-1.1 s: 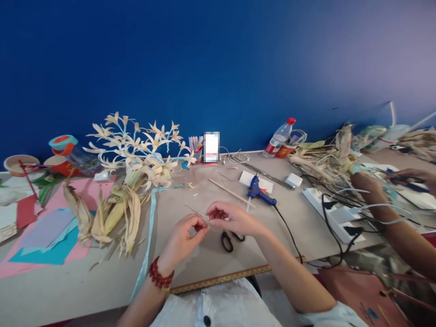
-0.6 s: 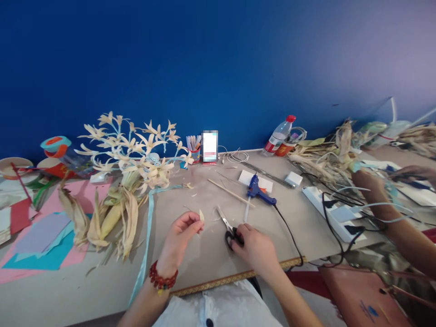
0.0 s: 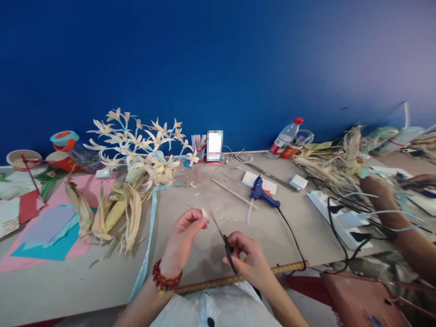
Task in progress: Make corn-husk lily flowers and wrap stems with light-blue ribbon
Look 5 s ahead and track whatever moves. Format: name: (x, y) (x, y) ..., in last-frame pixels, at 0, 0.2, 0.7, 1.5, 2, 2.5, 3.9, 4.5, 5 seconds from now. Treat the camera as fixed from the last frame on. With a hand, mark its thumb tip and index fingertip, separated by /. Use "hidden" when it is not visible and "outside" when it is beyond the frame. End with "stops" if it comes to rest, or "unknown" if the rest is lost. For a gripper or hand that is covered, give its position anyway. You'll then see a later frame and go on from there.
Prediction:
right hand: (222, 255)/(230, 249) (217, 256)/(226, 247) (217, 255)/(225, 249) (217, 255)/(228, 252) (218, 255)/(232, 254) (216, 259)/(231, 256) stops

